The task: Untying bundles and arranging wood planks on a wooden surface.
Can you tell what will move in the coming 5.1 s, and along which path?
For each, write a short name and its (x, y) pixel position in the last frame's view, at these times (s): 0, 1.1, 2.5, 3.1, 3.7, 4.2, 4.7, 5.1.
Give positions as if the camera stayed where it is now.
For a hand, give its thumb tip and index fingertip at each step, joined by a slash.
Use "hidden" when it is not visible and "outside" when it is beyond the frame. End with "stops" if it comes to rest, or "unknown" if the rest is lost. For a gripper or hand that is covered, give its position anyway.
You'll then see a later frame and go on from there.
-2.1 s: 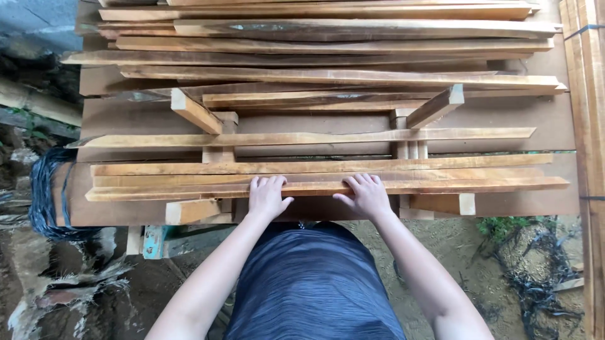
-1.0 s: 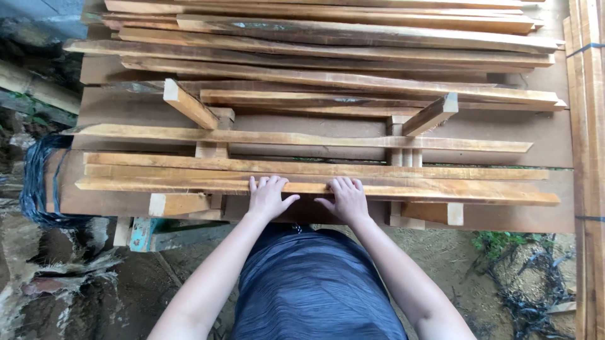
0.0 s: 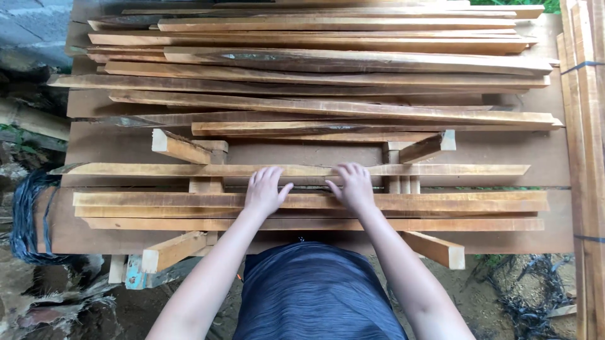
long pale wood strip with pointed ends: (297, 170) (307, 221) (309, 229) (312, 224) stops
left hand: (290, 185)/(283, 170) (284, 230)/(282, 212) (293, 238)/(292, 222) (299, 234)/(295, 214) (289, 236)/(289, 219) stops
right hand: (329, 183)/(332, 170) (345, 230)/(344, 213) (346, 237)/(348, 222) (341, 235)/(350, 227) (337, 235)/(340, 221) stops

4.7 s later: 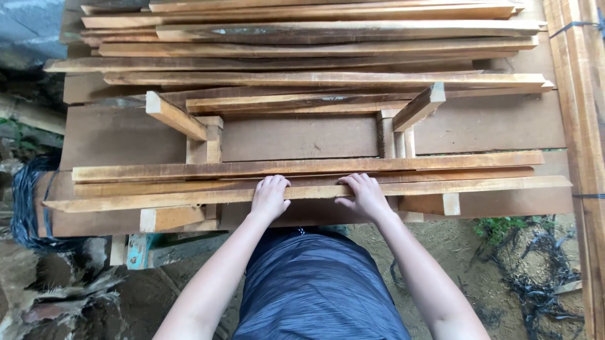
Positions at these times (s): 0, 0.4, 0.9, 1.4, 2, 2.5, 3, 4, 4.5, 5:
long pale wood strip with pointed ends: (308, 192) (308, 192) (295, 172) (301, 145) stops
long orange-brown squared wood strip: (308, 166) (308, 166) (308, 166) (308, 166) (308, 177) (310, 190) (313, 193) (310, 191) (306, 174) (304, 169)
left hand: (288, 203)/(288, 187) (289, 203)/(287, 188) (292, 182)/(295, 166) (288, 152)/(286, 141) (289, 196)/(283, 176) (282, 203)/(281, 185) (285, 203)/(282, 189) (284, 207)/(282, 185) (281, 184)/(278, 174) (273, 182)/(273, 166)
right hand: (340, 202)/(340, 181) (340, 201)/(343, 185) (342, 183)/(345, 165) (330, 147)/(334, 134) (335, 189)/(340, 174) (338, 199)/(339, 180) (338, 201)/(341, 185) (328, 201)/(329, 182) (328, 179)/(332, 171) (330, 178)/(329, 161)

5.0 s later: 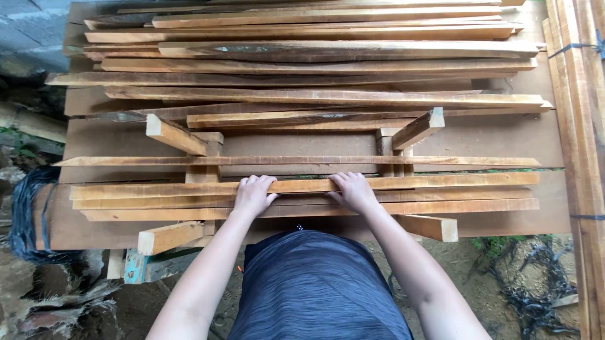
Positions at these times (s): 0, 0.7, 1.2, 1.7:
long orange-brown squared wood strip: (305, 185) (308, 174) (309, 163) (309, 163)
left hand: (275, 197)/(274, 180) (279, 184)/(277, 171) (279, 132)/(274, 115) (276, 76)/(265, 53)
right hand: (331, 194)/(330, 177) (332, 179)/(330, 172) (332, 122)/(339, 109) (350, 66)/(359, 47)

